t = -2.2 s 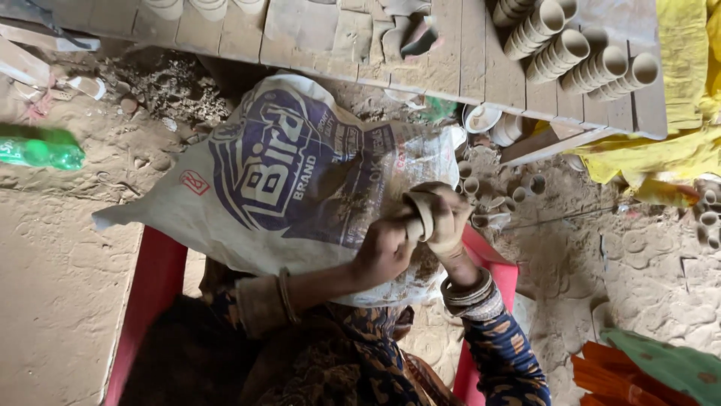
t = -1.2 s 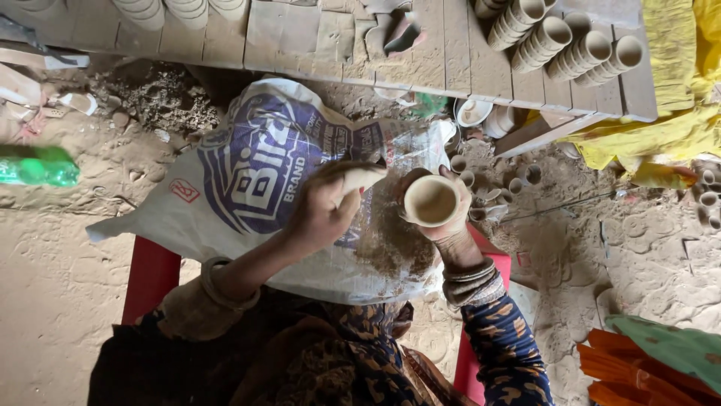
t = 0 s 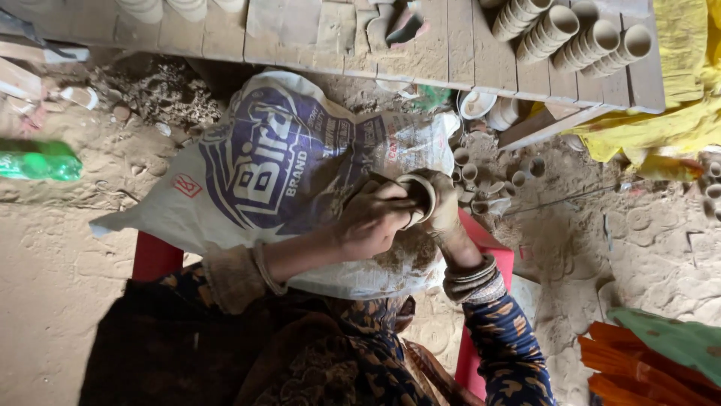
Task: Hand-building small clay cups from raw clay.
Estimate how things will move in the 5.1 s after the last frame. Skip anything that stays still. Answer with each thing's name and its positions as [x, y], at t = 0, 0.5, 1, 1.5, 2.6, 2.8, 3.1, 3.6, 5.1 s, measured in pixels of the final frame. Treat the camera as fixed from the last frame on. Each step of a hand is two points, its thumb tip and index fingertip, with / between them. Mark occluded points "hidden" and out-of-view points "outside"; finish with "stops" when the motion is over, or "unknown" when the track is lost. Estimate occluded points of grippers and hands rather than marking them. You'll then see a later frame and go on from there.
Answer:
small ribbed clay cup: [419, 197] [435, 208] [427, 196] [429, 201] [412, 209] [420, 193] [427, 208] [397, 215] [383, 211]
dusty piece of sandpaper: [408, 217] [384, 171] [409, 201] [420, 231] [404, 226] [386, 209] [392, 214] [386, 199] [370, 213]
left hand: [402, 221]/[411, 220] [414, 218]/[419, 210] [423, 220]/[423, 224] [432, 239]/[434, 208] [429, 214]/[434, 205] [396, 201]/[401, 194] [401, 210]/[417, 189] [390, 208]/[406, 189] [391, 195]/[399, 157]
right hand: [403, 204]/[413, 177] [441, 178]/[407, 185] [445, 192]/[432, 177] [444, 192]/[424, 182] [408, 197]/[402, 186] [423, 195]/[403, 184] [448, 182]/[414, 184] [394, 212]/[388, 206] [384, 213]/[391, 194]

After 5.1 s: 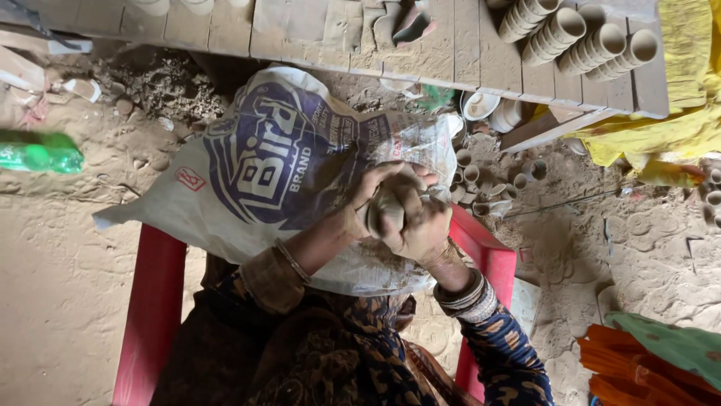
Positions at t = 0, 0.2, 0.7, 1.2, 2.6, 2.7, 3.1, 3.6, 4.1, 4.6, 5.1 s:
small ribbed clay cup: [386, 210] [427, 179] [460, 161] [439, 198] [418, 205] [413, 204] [413, 207] [423, 196] [435, 201] [426, 199] [426, 199]
dusty piece of sandpaper: [374, 212] [348, 165] [320, 145] [319, 142] [408, 228] [403, 231] [404, 231] [411, 225] [381, 203] [419, 230] [418, 229]
left hand: [395, 194]/[403, 156] [337, 142]/[356, 131] [309, 120]/[321, 105] [299, 122]/[313, 104] [402, 224]/[417, 217] [399, 226]/[416, 219] [400, 225]/[414, 217] [412, 216]/[422, 209] [392, 195]/[407, 184] [418, 228]/[429, 213] [415, 226]/[428, 216]
right hand: [388, 212]/[395, 193] [414, 190]/[421, 167] [449, 165]/[467, 145] [459, 174]/[419, 175] [407, 203]/[418, 179] [401, 200]/[406, 185] [399, 199]/[403, 187] [407, 193]/[415, 181] [460, 191]/[430, 175] [432, 194]/[427, 182] [416, 197]/[429, 183]

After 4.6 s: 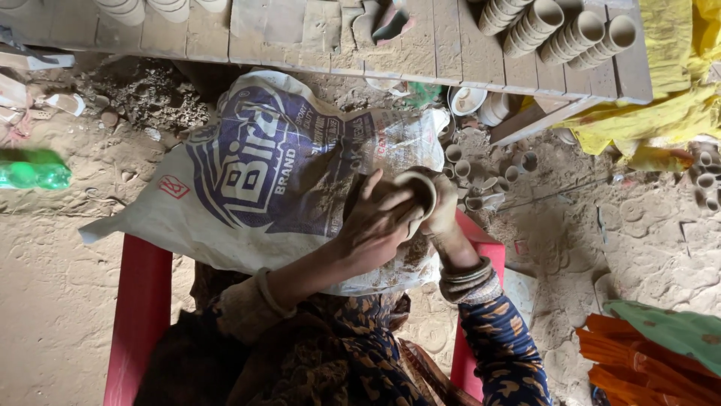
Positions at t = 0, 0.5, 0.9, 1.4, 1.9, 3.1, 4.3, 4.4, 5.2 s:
small ribbed clay cup: [418, 194] [418, 194] [412, 188] [417, 197] [416, 195] [444, 198] [413, 191] [423, 193] [387, 173]
dusty piece of sandpaper: [411, 226] [410, 225] [406, 216] [410, 223] [404, 221] [398, 246] [390, 222] [378, 207] [319, 164]
left hand: [410, 223]/[421, 208] [408, 222]/[420, 211] [400, 210]/[414, 202] [413, 221]/[420, 208] [411, 214]/[421, 202] [419, 227]/[425, 213] [406, 212]/[403, 202] [394, 204]/[398, 193] [313, 160]/[327, 140]
right hand: [424, 189]/[418, 177] [408, 193]/[420, 178] [416, 184]/[420, 173] [429, 186]/[417, 178] [401, 200]/[414, 176] [468, 177]/[424, 182] [413, 180]/[406, 173] [431, 183]/[409, 175] [394, 188]/[405, 169]

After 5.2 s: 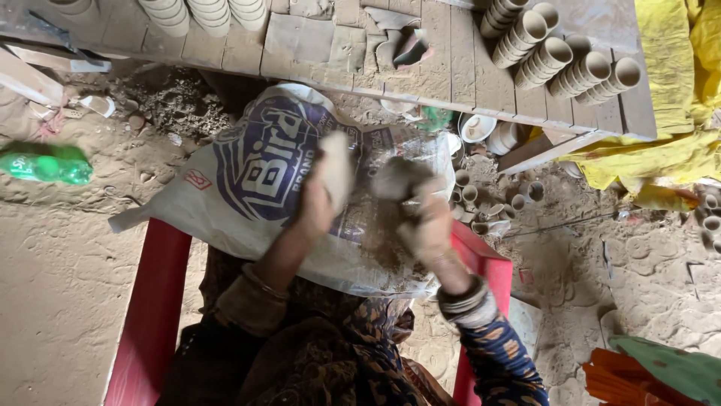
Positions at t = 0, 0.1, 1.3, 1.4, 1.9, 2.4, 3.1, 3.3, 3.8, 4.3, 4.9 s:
small ribbed clay cup: [398, 180] [388, 194] [421, 212] [417, 206] [422, 209] [437, 180] [406, 220] [407, 220] hidden hidden [440, 175]
dusty piece of sandpaper: [335, 169] [371, 181] [416, 232] [403, 213] [412, 241] [411, 183] [395, 200] [392, 195] hidden hidden [336, 158]
left hand: [329, 164]/[343, 148] [359, 181]/[372, 161] [414, 237]/[427, 223] [409, 237]/[415, 230] [421, 237]/[429, 222] [410, 205]/[425, 181] [401, 201]/[407, 182] [400, 197]/[405, 189] [416, 244]/[425, 229] [408, 182]/[417, 190] [336, 139]/[356, 151]
right hand: [403, 195]/[415, 176] [390, 208]/[385, 191] [413, 206]/[438, 186] [407, 208]/[439, 189] [432, 193]/[422, 184] [455, 178]/[439, 169] [371, 197]/[373, 187] [400, 213]/[402, 204] [416, 221]/[411, 216] [410, 227]/[398, 213] [433, 188]/[433, 169]

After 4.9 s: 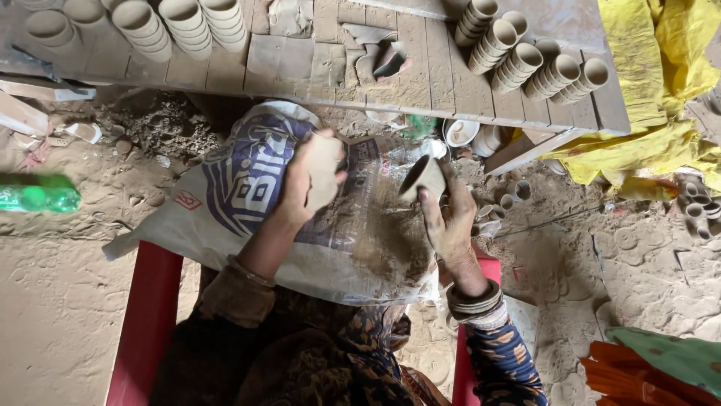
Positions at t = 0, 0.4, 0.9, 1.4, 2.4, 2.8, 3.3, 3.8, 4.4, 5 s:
small ribbed clay cup: [424, 180] [384, 196] [428, 220] [425, 223] [414, 220] [428, 219] [411, 226] [413, 219] [406, 202] [426, 204]
dusty piece of sandpaper: [323, 169] [350, 175] [314, 172] [377, 249] [409, 244] [379, 203] [406, 250] [406, 240] [364, 192] [344, 197]
left hand: [322, 151]/[342, 162] [341, 156]/[365, 149] [321, 167]/[319, 138] [404, 230]/[404, 222] [411, 232]/[415, 225] [378, 213]/[395, 216] [406, 244]/[411, 235] [397, 233]/[404, 233] [372, 200]/[381, 206] [349, 202]/[353, 194]
right hand: [418, 193]/[418, 174] [378, 216]/[394, 181] [450, 193]/[414, 194] [413, 222]/[405, 204] [425, 209]/[412, 201] [424, 244]/[418, 201] [412, 213]/[413, 205] [402, 218]/[411, 201] [437, 187]/[406, 189] [450, 182]/[412, 187]

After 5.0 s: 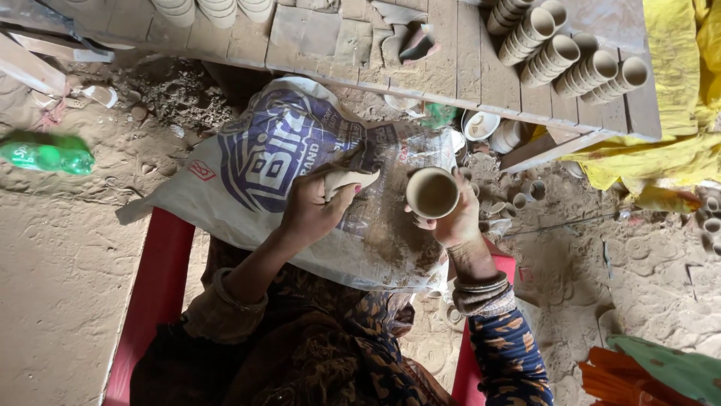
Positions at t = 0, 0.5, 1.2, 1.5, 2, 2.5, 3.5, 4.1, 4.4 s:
small ribbed clay cup: [433, 193] [424, 204] [416, 207] [429, 199] [405, 186] [394, 184] [383, 191] [397, 183] [390, 181]
dusty piece of sandpaper: [349, 180] [391, 228] [403, 215] [332, 173] [356, 206] [352, 193] [357, 182] [379, 191] [372, 189]
left hand: [354, 185]/[359, 178] [406, 217]/[409, 208] [403, 216]/[405, 212] [337, 160]/[338, 145] [349, 176]/[361, 165] [339, 169]/[348, 156] [349, 179]/[361, 154] [381, 193]/[379, 171] [368, 182]/[381, 171]
right hand: [460, 172]/[420, 175] [446, 175]/[417, 180] [420, 198]/[422, 184] [460, 179]/[425, 172] [428, 180]/[419, 160] [420, 184]/[413, 179] [392, 210]/[389, 193] stops

